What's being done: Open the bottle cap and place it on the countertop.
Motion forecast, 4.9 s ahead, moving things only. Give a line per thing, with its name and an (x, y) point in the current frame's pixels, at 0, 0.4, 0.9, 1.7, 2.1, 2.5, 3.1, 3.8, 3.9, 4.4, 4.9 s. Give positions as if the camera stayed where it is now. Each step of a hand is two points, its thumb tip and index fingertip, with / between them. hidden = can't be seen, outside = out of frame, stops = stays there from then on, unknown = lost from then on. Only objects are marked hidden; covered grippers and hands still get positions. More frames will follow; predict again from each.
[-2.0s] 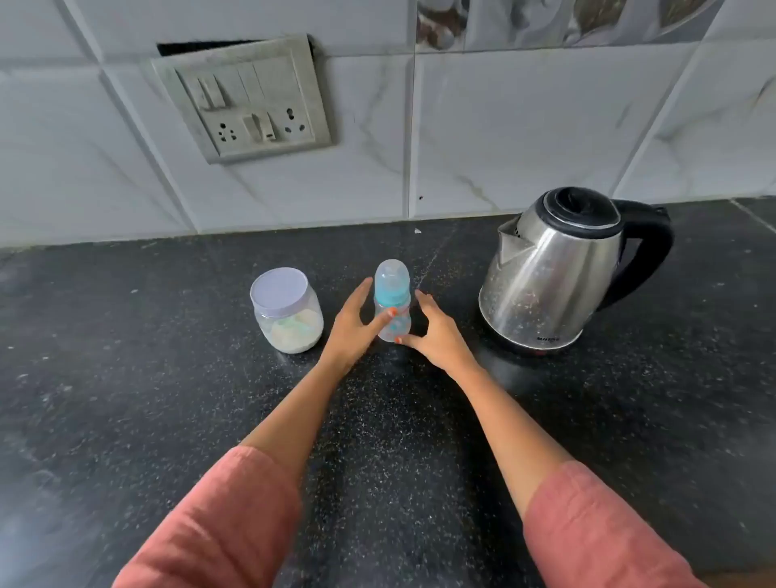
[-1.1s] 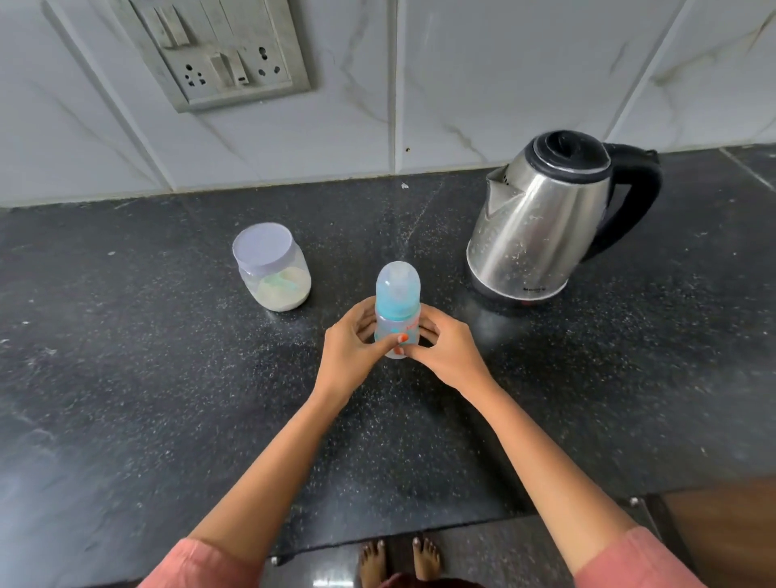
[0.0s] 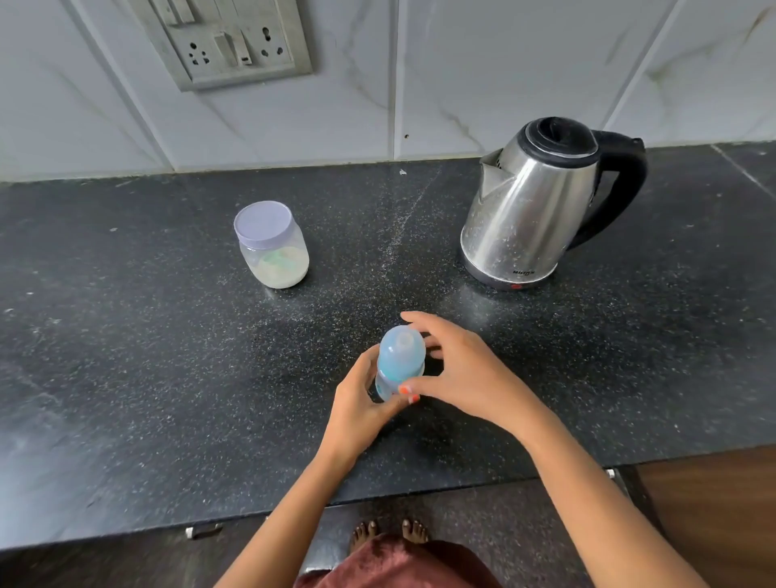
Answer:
blue baby bottle cap: (401, 352) (394, 356) (396, 364) (396, 366) (393, 357) (395, 366) (394, 364) (399, 360) (400, 358) (499, 328) (498, 370)
left hand: (426, 395)/(398, 347) (419, 389)/(411, 355) (417, 394)/(402, 365) (421, 394)/(406, 359) (416, 394)/(401, 353) (412, 394)/(399, 365) (410, 392)/(400, 364) (416, 394)/(402, 352) (415, 393)/(403, 352) (414, 394)/(401, 347) (413, 394)/(397, 347)
right hand: (397, 389)/(397, 310) (386, 377)/(390, 328) (407, 388)/(378, 357) (403, 377)/(376, 345) (374, 375)/(383, 323) (397, 385)/(369, 364) (387, 389)/(366, 360) (399, 368)/(373, 332) (407, 369)/(372, 342) (491, 345)/(479, 301) (494, 379)/(484, 340)

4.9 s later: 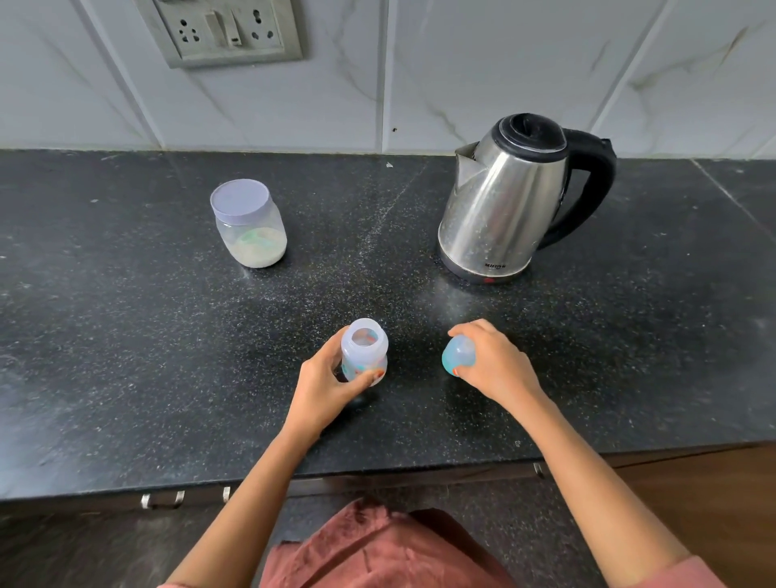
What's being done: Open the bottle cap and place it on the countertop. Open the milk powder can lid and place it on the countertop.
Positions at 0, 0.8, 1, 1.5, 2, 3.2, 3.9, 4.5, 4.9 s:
translucent baby bottle: (364, 352) (350, 340) stops
clear milk powder jar: (252, 236) (252, 236) (252, 236) (252, 238) (235, 260) (232, 359) (220, 357) (235, 362) (230, 363)
lavender jar lid: (240, 199) (240, 199) (240, 199) (242, 198) (220, 214) (224, 319) (208, 320) (205, 319) (210, 330)
left hand: (375, 375)/(362, 328) (290, 322)/(279, 294) (257, 291)/(229, 262) (261, 249)/(233, 200) (247, 279)/(210, 209) (250, 377)/(230, 302) (248, 368)/(241, 301) (252, 372)/(242, 304) (263, 377)/(249, 315)
right hand: (457, 365)/(451, 328) (356, 271)/(355, 260) (306, 254)/(310, 233) (254, 248)/(271, 201) (236, 276)/(263, 214) (211, 360)/(254, 281) (204, 347)/(214, 286) (187, 351)/(192, 293) (209, 359)/(188, 322)

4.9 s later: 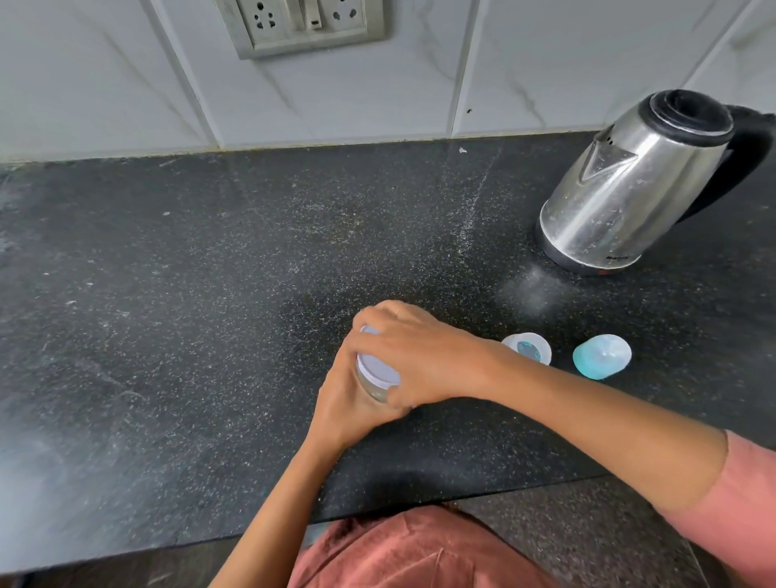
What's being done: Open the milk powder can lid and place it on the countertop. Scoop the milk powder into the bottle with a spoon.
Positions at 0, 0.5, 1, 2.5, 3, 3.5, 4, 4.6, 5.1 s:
clear milk powder jar: (377, 387) (379, 387) (377, 387) (393, 358) (397, 381) (404, 383) (410, 386) (416, 378) (424, 385)
lavender jar lid: (381, 361) (382, 357) (381, 354) (382, 286) stops
mint green measuring scoop: hidden hidden hidden (378, 359) hidden hidden hidden (422, 367) (424, 376)
left hand: (419, 401)/(389, 335) (420, 400)/(390, 331) (423, 402)/(386, 323) (425, 408)/(380, 320) (436, 418)/(396, 330) unknown
right hand: (379, 390)/(343, 351) (392, 388)/(346, 336) (391, 382)/(347, 320) (399, 288)/(382, 268) (416, 372)/(408, 369) (420, 371)/(419, 370) (424, 376)/(422, 358) (447, 362)/(437, 363) (489, 422)/(473, 411)

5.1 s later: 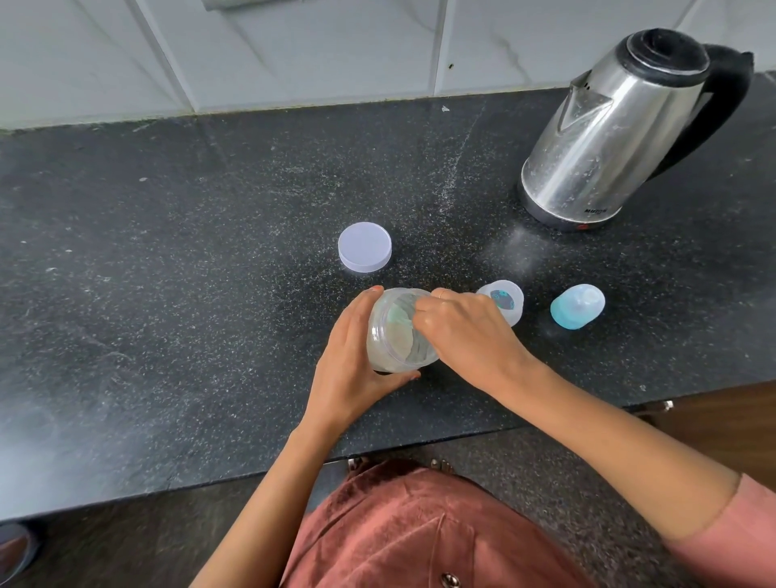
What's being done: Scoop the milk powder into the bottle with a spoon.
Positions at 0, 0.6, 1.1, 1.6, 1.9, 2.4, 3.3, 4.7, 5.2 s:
mint green measuring scoop: (401, 326) (408, 342) (414, 356) (413, 360) (409, 361) (410, 361) (416, 338) (423, 333) (423, 334)
right hand: (464, 366)/(448, 355) (421, 327)/(411, 323) (432, 327)/(416, 335) (429, 342)/(418, 348) (423, 346)/(411, 350) (419, 351)/(415, 357) (449, 344)/(448, 337) (458, 347)/(457, 345) (457, 346)/(457, 343)

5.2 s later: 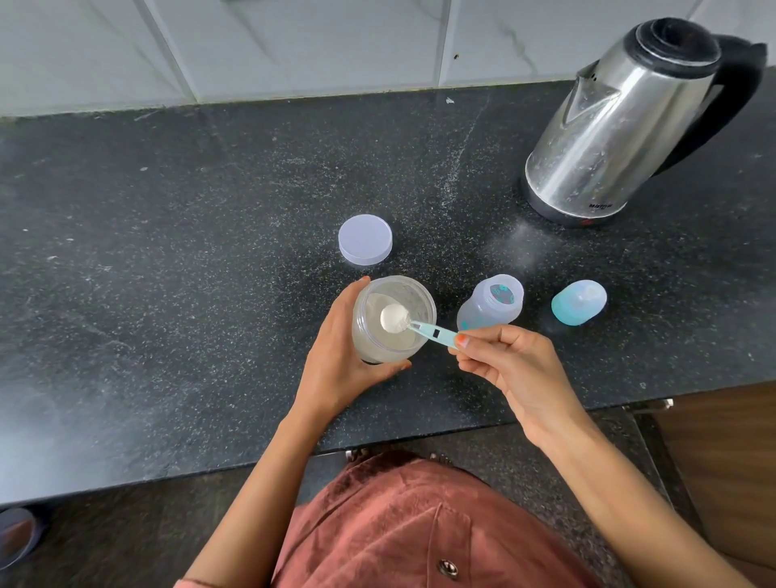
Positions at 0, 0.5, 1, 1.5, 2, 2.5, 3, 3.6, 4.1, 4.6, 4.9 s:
translucent baby bottle: (490, 303) (490, 303) (490, 303) (490, 303) (519, 305) (513, 351) (410, 383) (331, 330) (335, 328) (338, 336) (338, 337)
clear milk powder jar: (393, 320) (374, 314) (382, 318) stops
mint green measuring scoop: (421, 327) (423, 306) (411, 290) (427, 265) (423, 265) (416, 270) (411, 281) (419, 263) (400, 264) (388, 272) (386, 272)
left hand: (411, 366)/(370, 279) (409, 364)/(352, 278) (387, 342)/(331, 281) (498, 362)/(466, 298) (515, 328)/(489, 289) (505, 381)/(478, 319) (431, 406)/(369, 320) (363, 343)/(318, 279) (376, 332)/(326, 269) (383, 325)/(334, 263) (383, 326)/(337, 264)
right hand: (455, 340)/(454, 337) (460, 320)/(458, 318) (450, 294)/(446, 291) (464, 256)/(457, 256) (458, 252)/(457, 252) (454, 258)/(449, 257) (449, 273)/(447, 269) (463, 259)/(458, 255) (442, 263)/(443, 255) (437, 279)/(438, 280) (438, 278)/(441, 282)

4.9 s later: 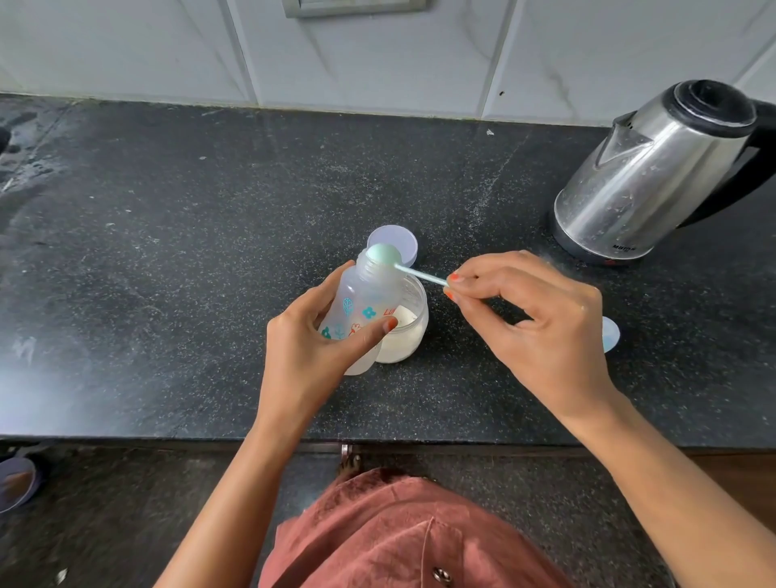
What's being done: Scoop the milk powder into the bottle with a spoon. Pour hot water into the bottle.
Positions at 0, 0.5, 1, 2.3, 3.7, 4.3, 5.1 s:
translucent baby bottle: (363, 308) (361, 307) (361, 303) (348, 304) (576, 249) (571, 205) (582, 176)
mint green measuring scoop: (410, 270) (410, 269) (410, 271) (397, 314) (430, 320) hidden hidden
left hand: (400, 319)/(366, 259) (400, 317)/(366, 260) (399, 316)/(365, 257) (386, 322)/(348, 268) (568, 268)/(547, 227) (569, 228)/(544, 190) (578, 201)/(553, 164)
right hand: (456, 282)/(458, 287) (454, 285)/(457, 288) (455, 289)/(455, 294) (408, 292)/(406, 287) (712, 228)/(717, 217) outside/(774, 138) outside/(752, 131)

